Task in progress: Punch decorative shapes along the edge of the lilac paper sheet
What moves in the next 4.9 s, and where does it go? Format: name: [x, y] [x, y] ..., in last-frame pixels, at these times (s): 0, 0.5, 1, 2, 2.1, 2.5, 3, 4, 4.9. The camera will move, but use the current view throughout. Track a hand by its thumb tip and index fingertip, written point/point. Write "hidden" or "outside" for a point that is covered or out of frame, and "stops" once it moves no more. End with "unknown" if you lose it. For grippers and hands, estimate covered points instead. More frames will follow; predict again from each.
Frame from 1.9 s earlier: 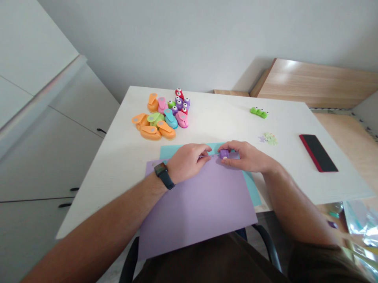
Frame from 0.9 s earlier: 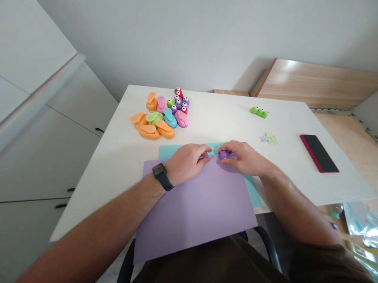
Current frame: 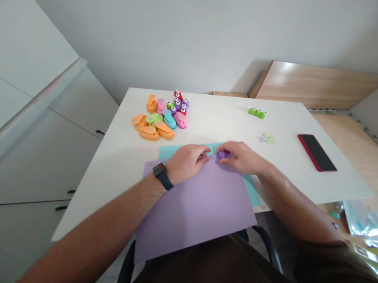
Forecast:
left hand: [208, 158]/[210, 153] [225, 167]/[222, 153] [226, 166]/[222, 156] stops

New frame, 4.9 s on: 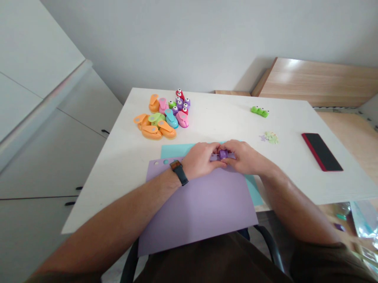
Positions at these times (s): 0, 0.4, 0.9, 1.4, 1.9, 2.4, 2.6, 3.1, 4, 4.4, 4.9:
small purple paper punch: [223, 154] [223, 153] [223, 153] [223, 152] [230, 143] [232, 138] [234, 138] [240, 134] [264, 126] [268, 129] [269, 128]
left hand: [227, 165]/[223, 155] [227, 165]/[222, 155] [225, 164]/[222, 155] [225, 165]/[224, 148] [215, 156]/[218, 146] [214, 155]/[217, 147] stops
right hand: [224, 160]/[218, 155] [223, 160]/[219, 155] [223, 160]/[218, 155] [223, 159]/[218, 153] [228, 148]/[224, 142] [234, 134]/[227, 137] [238, 131]/[229, 137] [244, 124]/[234, 136] [263, 120]/[268, 125] [264, 124]/[272, 126] [266, 122]/[273, 125]

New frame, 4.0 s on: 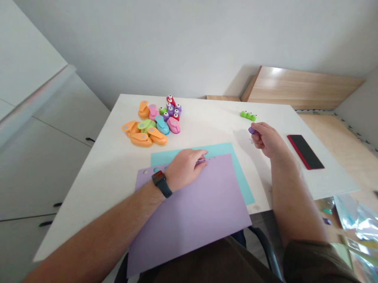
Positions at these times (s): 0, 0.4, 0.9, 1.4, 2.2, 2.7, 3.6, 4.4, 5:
small purple paper punch: [252, 130] [256, 132] [257, 132] [247, 129] [241, 122] stops
small purple paper punch: [179, 108] [179, 108] [179, 108] [179, 108] [179, 108] [179, 108] [179, 108] [182, 106] [218, 139]
right hand: [251, 125]/[256, 129] [253, 128]/[260, 130] [255, 127]/[261, 129] [248, 125]/[248, 127] [241, 125]/[241, 118] [241, 121]/[244, 119] [194, 117]/[193, 109] [184, 108]/[183, 104] [224, 142]/[222, 134]

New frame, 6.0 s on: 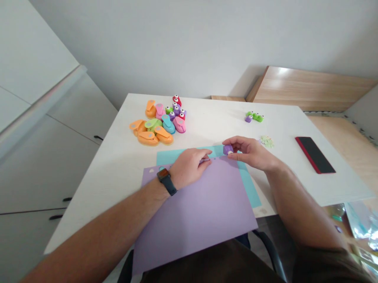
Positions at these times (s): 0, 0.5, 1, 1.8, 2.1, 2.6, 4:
small purple paper punch: [228, 149] [227, 150] [225, 156] stops
right hand: [229, 158]/[223, 146] [228, 157]/[223, 146] [226, 163]/[220, 152] [226, 167]/[218, 156] [225, 167]/[220, 158] stops

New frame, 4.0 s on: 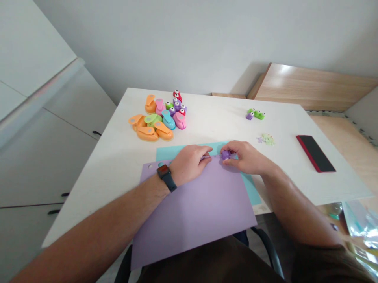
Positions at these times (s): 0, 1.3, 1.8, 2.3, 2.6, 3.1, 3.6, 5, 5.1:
small purple paper punch: [226, 155] [238, 137] [239, 134] [245, 130] [236, 136] [256, 133] hidden [255, 117] [253, 117]
right hand: [225, 161]/[222, 157] [239, 134]/[235, 136] [241, 130]/[235, 136] [247, 126]/[242, 131] [237, 132]/[232, 137] [256, 127]/[254, 134] unknown

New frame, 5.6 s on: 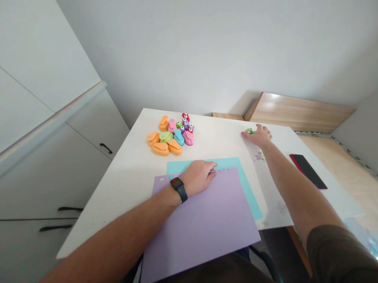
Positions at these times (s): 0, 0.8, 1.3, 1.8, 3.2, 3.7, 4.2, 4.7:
small purple paper punch: [191, 127] [191, 127] [191, 127] [191, 127] [227, 149] [235, 158] stops
right hand: [243, 132]/[256, 125] [239, 131]/[247, 127] [238, 127]/[249, 121] [192, 127]/[194, 124] [229, 152]/[227, 145] [237, 161]/[234, 152] [237, 163]/[234, 154] [236, 165]/[232, 156]

